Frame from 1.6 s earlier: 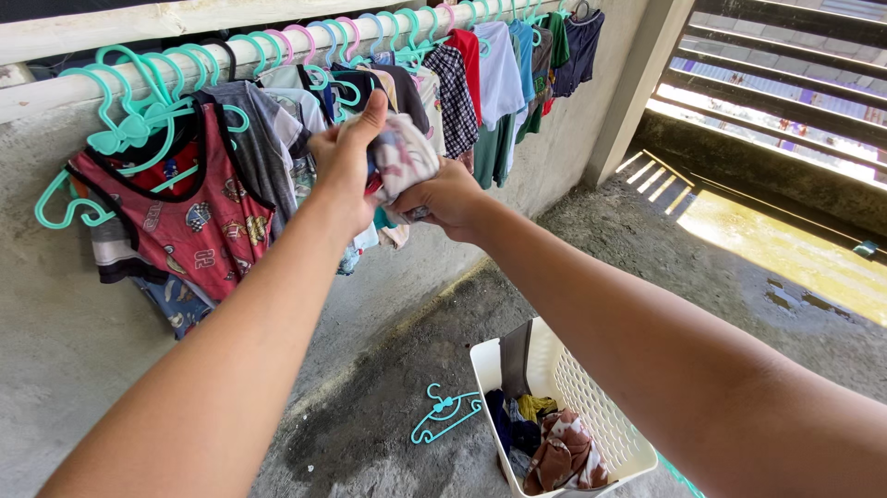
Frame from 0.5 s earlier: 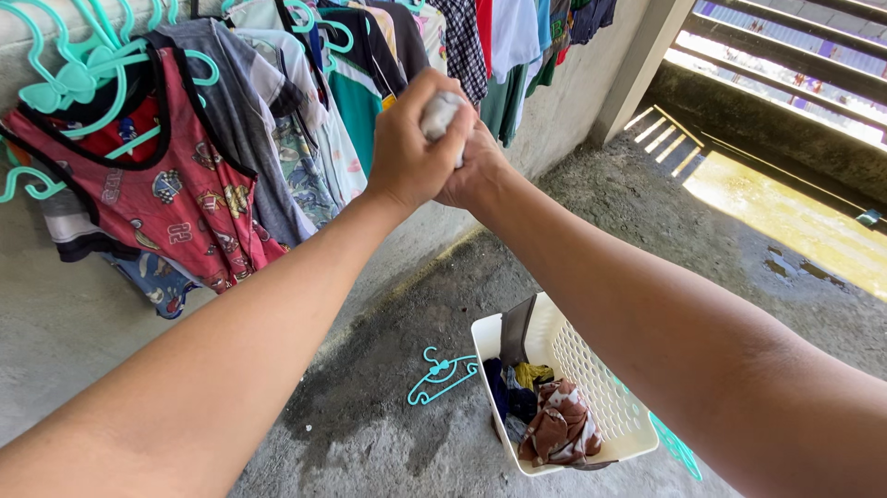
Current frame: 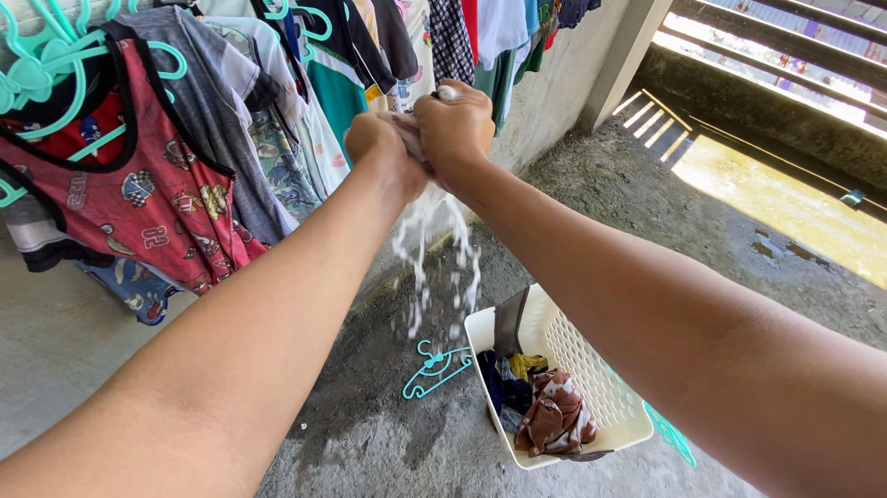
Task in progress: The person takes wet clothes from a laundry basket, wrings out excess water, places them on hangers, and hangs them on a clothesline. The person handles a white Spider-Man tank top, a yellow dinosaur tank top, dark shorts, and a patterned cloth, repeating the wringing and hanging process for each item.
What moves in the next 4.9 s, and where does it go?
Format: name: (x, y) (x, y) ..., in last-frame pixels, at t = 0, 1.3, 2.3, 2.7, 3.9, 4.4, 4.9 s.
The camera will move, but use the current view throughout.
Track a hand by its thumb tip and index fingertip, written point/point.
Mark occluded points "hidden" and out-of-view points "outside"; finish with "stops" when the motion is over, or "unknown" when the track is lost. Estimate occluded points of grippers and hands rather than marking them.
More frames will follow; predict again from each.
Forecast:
white Spider-Man tank top: (412, 136) (389, 156) (374, 137) (391, 128) (440, 192) (432, 169) (468, 198)
left hand: (390, 122)/(402, 119) (368, 147)/(363, 144) (333, 97)/(359, 124) (371, 147)/(347, 124) (400, 80)/(385, 73) (368, 1)/(379, 6) (448, 118)/(407, 114)
right hand: (426, 101)/(442, 85) (399, 120)/(402, 113) (369, 93)/(389, 98) (432, 72)/(441, 92) outside (485, 142)/(473, 127) (459, 6)/(440, 27)

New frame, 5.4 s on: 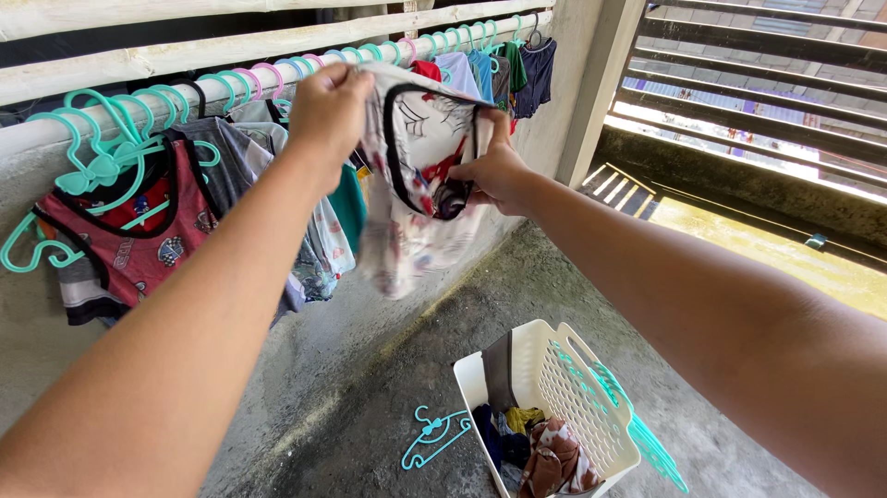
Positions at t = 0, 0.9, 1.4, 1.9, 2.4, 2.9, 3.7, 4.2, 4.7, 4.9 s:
white Spider-Man tank top: (420, 180) (488, 233) (407, 258) (411, 260) (395, 236) (372, 248) (455, 242) (433, 262) (424, 239) (375, 256)
left hand: (365, 78)/(376, 88) (426, 217)/(428, 216) (428, 95)/(446, 107) (395, 173)/(380, 169) (338, 106)/(371, 137) (340, 210)/(371, 219) (417, 228)/(403, 225) (411, 223)/(415, 241) (368, 177)/(339, 144) (285, 192)/(291, 180)
right hand: (454, 170)/(480, 116) (423, 105)/(413, 103) (412, 225)/(405, 237) (402, 176)/(395, 173) (411, 170)/(380, 216) (444, 150)/(437, 165) (473, 70)/(465, 80) (490, 85)/(474, 97) (484, 123)/(498, 124) (488, 219)/(470, 207)

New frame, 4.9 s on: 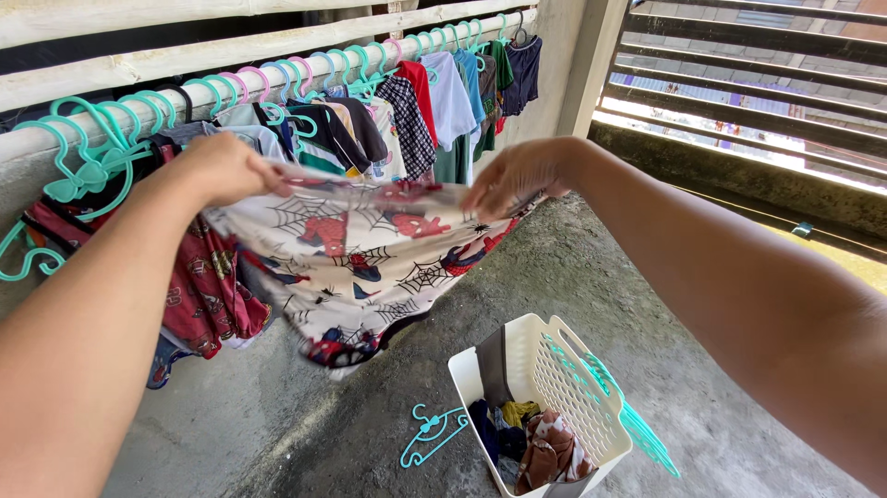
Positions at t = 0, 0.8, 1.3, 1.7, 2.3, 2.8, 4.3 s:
white Spider-Man tank top: (367, 256) (409, 295) (389, 220) (399, 207) (358, 193) (344, 190) (361, 246)
left hand: (277, 194)/(282, 182) (361, 212)/(363, 204) (385, 237)/(367, 204) (410, 149)/(387, 135) (337, 139)/(337, 142) (316, 161)/(320, 163) (270, 145)/(321, 162)
right hand: (478, 217)/(461, 205) (409, 224)/(403, 185) (453, 103)/(454, 125) (396, 247)/(387, 223) (403, 133)/(346, 193) (344, 137)/(343, 145) (362, 179)/(381, 163)

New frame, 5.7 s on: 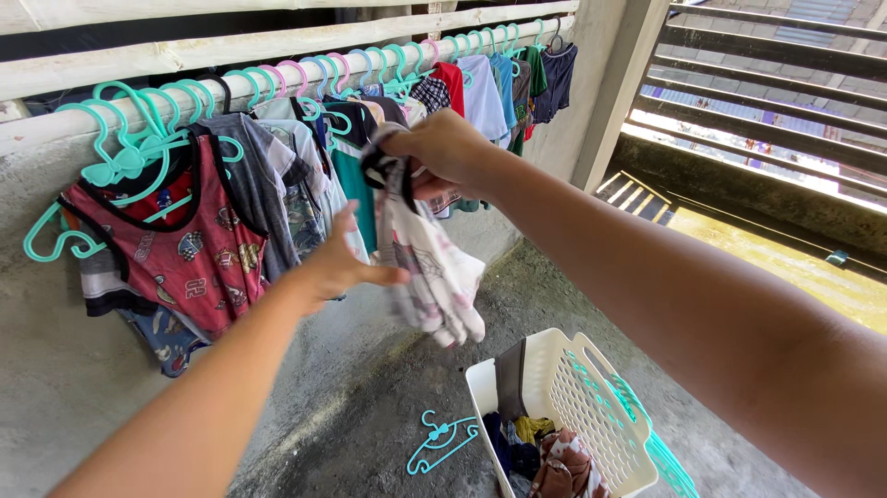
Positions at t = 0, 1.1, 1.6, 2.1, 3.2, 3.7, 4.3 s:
white Spider-Man tank top: (423, 249) (394, 185) (412, 164) (412, 176) (455, 241) (458, 241) (453, 317)
left hand: (398, 278)/(348, 207) (360, 146)/(393, 157) (376, 124)/(400, 148) (383, 127)/(392, 136) (421, 157)/(417, 161) (373, 280)/(408, 254) (406, 167)/(440, 172)
right hand: (386, 142)/(395, 161) (385, 224)/(389, 177) (429, 127)/(426, 132) (401, 124)/(408, 144) (464, 105)/(464, 99) (532, 37)/(525, 56) (562, 122)/(554, 134)

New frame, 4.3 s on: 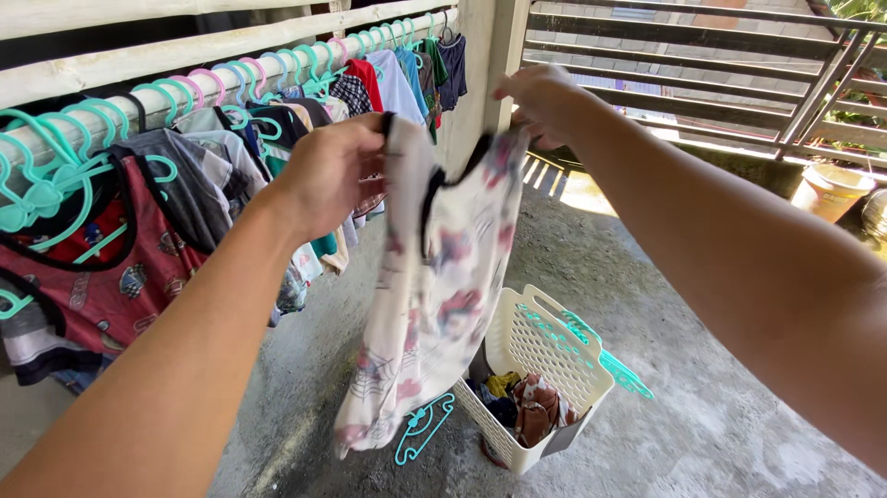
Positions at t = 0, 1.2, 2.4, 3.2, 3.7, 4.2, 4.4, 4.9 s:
white Spider-Man tank top: (437, 277) (473, 254) (539, 285) (567, 302) (550, 307) (521, 320) (478, 299) (408, 252)
teal plastic hanger with bow: hidden hidden hidden hidden (596, 362) (576, 269) (547, 255) (428, 224)
left hand: (373, 138)/(405, 139) (413, 214)/(377, 236) (539, 228)/(528, 208) (565, 290)/(544, 274) (550, 297)/(526, 272) (498, 288)/(483, 265) (465, 256)/(453, 241) (376, 163)/(389, 134)
right hand: (496, 83)/(489, 97) (521, 91)/(510, 100) (613, 322)/(606, 322) (590, 368)/(583, 359) (606, 353)/(590, 347) (606, 274)/(611, 283) (577, 260)/(580, 266) (462, 220)/(461, 217)

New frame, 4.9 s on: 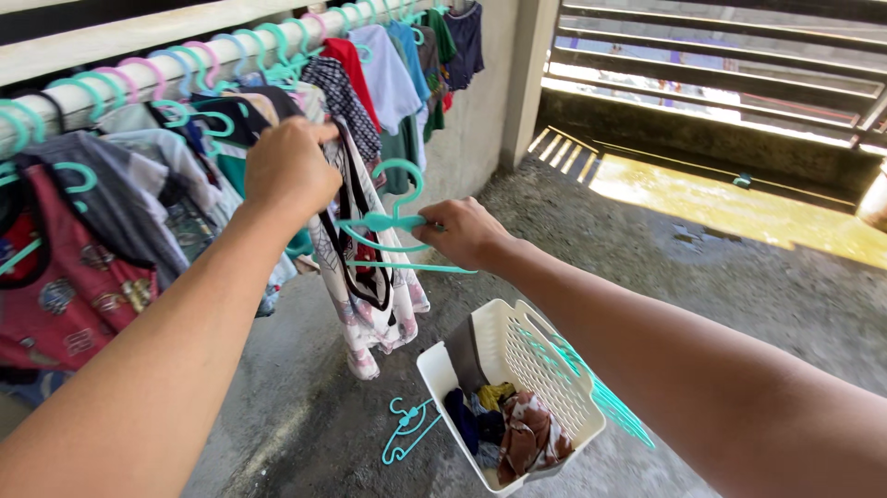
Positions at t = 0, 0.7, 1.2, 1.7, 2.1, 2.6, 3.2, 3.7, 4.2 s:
white Spider-Man tank top: (360, 263) (307, 202) (371, 270) (364, 293) (355, 280) (351, 296) (292, 238) (275, 259) (258, 266)
teal plastic hanger with bow: (385, 232) (333, 89) (353, 131) (345, 147) (345, 154) (282, 186) (230, 113) (213, 106) (191, 111)
left hand: (324, 167)/(340, 135) (284, 283)/(306, 264) (368, 311)/(389, 295) (405, 278)/(394, 270) (389, 325)/(382, 310) (291, 215)/(300, 213) (142, 125)/(103, 97) (123, 128)/(107, 112) (74, 134)/(84, 115)
right hand: (421, 230)/(424, 225) (337, 58)/(335, 76) (360, 123)/(354, 128) (341, 145)/(342, 152) (345, 131)/(339, 137) (318, 195)/(326, 199) (291, 88)/(281, 95) (278, 86)/(273, 85) (308, 90)/(312, 60)

